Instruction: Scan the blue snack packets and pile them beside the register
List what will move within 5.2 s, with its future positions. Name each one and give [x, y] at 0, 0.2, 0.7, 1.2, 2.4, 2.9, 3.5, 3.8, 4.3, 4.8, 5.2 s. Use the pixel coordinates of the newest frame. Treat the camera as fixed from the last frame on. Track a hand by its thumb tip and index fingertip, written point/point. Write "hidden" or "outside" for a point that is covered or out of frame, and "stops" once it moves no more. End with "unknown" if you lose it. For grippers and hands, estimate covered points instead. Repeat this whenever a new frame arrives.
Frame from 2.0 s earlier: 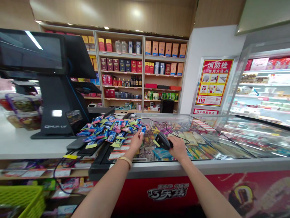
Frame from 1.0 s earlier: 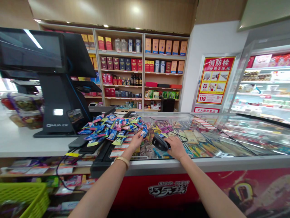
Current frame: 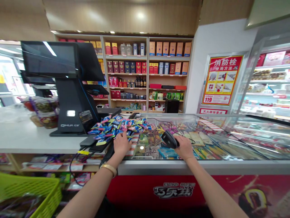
black handheld barcode scanner: [170, 140] [170, 139] [169, 140] [167, 142] [174, 136] [171, 138] [171, 139] [170, 139] [167, 143] [167, 143] [177, 136]
blue and green snack packet: [125, 137] [128, 138] [135, 140] [148, 136] hidden hidden hidden hidden hidden hidden hidden
blue and green snack packet: hidden hidden hidden [130, 137] [130, 137] [133, 137] [138, 138] [140, 139] [156, 138] [156, 139] [160, 136]
left hand: [129, 140]/[126, 132] [129, 144]/[128, 137] [133, 138]/[134, 138] [152, 139]/[150, 133] [164, 141]/[166, 135] [138, 137]/[135, 131] [137, 139]/[131, 136] [143, 141]/[141, 134] [152, 146]/[156, 136] [151, 146]/[155, 136] [161, 143]/[159, 134]
right hand: [176, 144]/[173, 137] [176, 144]/[172, 138] [176, 145]/[172, 139] [173, 146]/[169, 140] [179, 141]/[176, 135] [177, 142]/[174, 137] [177, 143]/[174, 138] [176, 144]/[174, 139] [174, 147]/[170, 141] [174, 147]/[170, 142] [181, 141]/[179, 135]

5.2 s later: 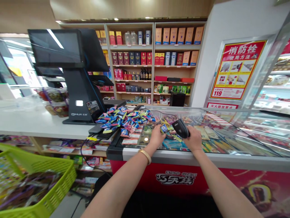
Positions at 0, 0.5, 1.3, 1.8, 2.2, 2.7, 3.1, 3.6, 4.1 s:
black handheld barcode scanner: [181, 128] [181, 129] [178, 131] [175, 132] [173, 136] [169, 139] [169, 138] [178, 131] [177, 130]
blue and pink snack packet: [125, 133] [125, 133] [128, 134] [130, 135] [149, 129] [155, 129] [155, 129] hidden hidden
left hand: [164, 135]/[163, 126] [176, 139]/[178, 132] [127, 134]/[125, 132] [131, 139]/[133, 132] [151, 134]/[151, 124] [156, 134]/[156, 124] [156, 134]/[155, 124] [171, 135]/[171, 130] [147, 128]/[145, 119]
right hand: [184, 134]/[183, 128] [185, 133]/[184, 128] [183, 135]/[181, 129] [180, 136]/[178, 130] [179, 139]/[175, 132] [176, 142]/[172, 137] [176, 141]/[172, 137] [183, 134]/[181, 129] [182, 134]/[180, 129]

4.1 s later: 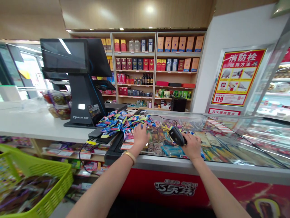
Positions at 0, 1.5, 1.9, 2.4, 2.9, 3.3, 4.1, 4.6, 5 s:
black handheld barcode scanner: [178, 136] [173, 141] [169, 143] [164, 143] [186, 139] [190, 137] [178, 136] [172, 142] [171, 142]
blue and pink snack packet: hidden [148, 133] [149, 134] [147, 134] [164, 137] hidden hidden hidden hidden
blue and pink snack packet: hidden [132, 134] [132, 134] [132, 134] [132, 134] [132, 134] [135, 128] [152, 133] [153, 133]
left hand: [148, 133]/[146, 124] [152, 136]/[150, 133] [150, 140]/[150, 132] [150, 139]/[149, 132] [163, 142]/[165, 136] [172, 143]/[169, 134] [136, 129]/[135, 128] [154, 138]/[154, 131] [151, 138]/[153, 131]
right hand: [182, 140]/[181, 135] [180, 145]/[175, 138] [176, 147]/[171, 140] [171, 147]/[166, 142] [191, 143]/[187, 137] [193, 142]/[192, 136] [181, 141]/[180, 134] [178, 146]/[174, 140] [177, 146]/[173, 141]

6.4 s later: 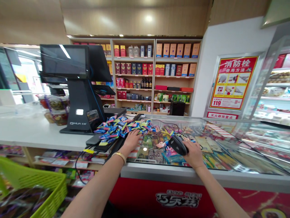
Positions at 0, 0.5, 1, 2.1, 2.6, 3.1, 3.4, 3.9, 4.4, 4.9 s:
black handheld barcode scanner: [178, 145] [177, 145] [175, 149] [178, 144] [178, 144] [178, 145] [178, 145] [177, 146] [174, 150] [174, 149]
blue and green snack packet: hidden [145, 135] [151, 137] [168, 145] hidden hidden hidden hidden hidden hidden
blue and green snack packet: hidden hidden hidden hidden hidden hidden [142, 136] [153, 141] [154, 140] [153, 135]
left hand: [137, 140]/[143, 136] [144, 140]/[142, 132] [152, 143]/[147, 140] [169, 151]/[170, 144] [149, 137]/[149, 130] [144, 133]/[147, 128] [145, 137]/[144, 135] [151, 146]/[150, 140] [152, 145]/[153, 139] [152, 139]/[151, 135]
right hand: [184, 150]/[180, 143] [184, 150]/[179, 144] [180, 152]/[176, 147] [183, 148]/[181, 143] [182, 149]/[181, 143] [183, 149]/[180, 143] [183, 149]/[180, 143] [183, 150]/[179, 144] [179, 153]/[176, 148] [179, 153]/[175, 147]

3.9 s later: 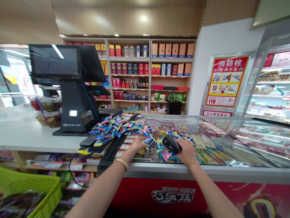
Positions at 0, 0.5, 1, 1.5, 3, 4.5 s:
blue and green snack packet: [149, 140] [150, 139] [148, 134] [149, 135] hidden hidden
blue and pink snack packet: hidden hidden hidden hidden [148, 132] [160, 134]
left hand: [147, 145]/[146, 139] [148, 144]/[149, 138] [148, 139]/[147, 134] [149, 140]/[148, 136] [149, 137]/[147, 133] [161, 138]/[159, 132]

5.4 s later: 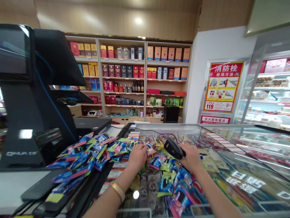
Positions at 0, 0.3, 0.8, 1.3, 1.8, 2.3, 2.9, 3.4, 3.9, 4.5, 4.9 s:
black handheld barcode scanner: [174, 149] [173, 152] [172, 156] [169, 160] [168, 160] [179, 153] [178, 154] [177, 154] [173, 158] [172, 159] [179, 152]
blue and pink snack packet: [149, 149] [149, 149] [144, 146] [146, 145] [145, 144] [160, 156] [159, 163] stops
blue and green snack packet: hidden hidden hidden hidden hidden hidden hidden [141, 145] [148, 147] [148, 147] [153, 152]
left hand: [145, 152]/[149, 149] [151, 156]/[155, 151] [144, 148]/[145, 144] [147, 149]/[144, 146] [147, 149]/[144, 146] [156, 159]/[161, 155] [138, 152]/[139, 148] [142, 147]/[143, 140] [150, 152]/[150, 140] [149, 152]/[150, 141] [152, 158]/[154, 145]
right hand: [180, 153]/[176, 148] [178, 156]/[175, 150] [178, 159]/[174, 153] [175, 161]/[170, 156] [174, 162]/[169, 158] [182, 156]/[180, 151] [181, 157]/[178, 151] [181, 157]/[178, 152] [177, 160]/[174, 155] [176, 162]/[173, 157] [182, 156]/[180, 151]

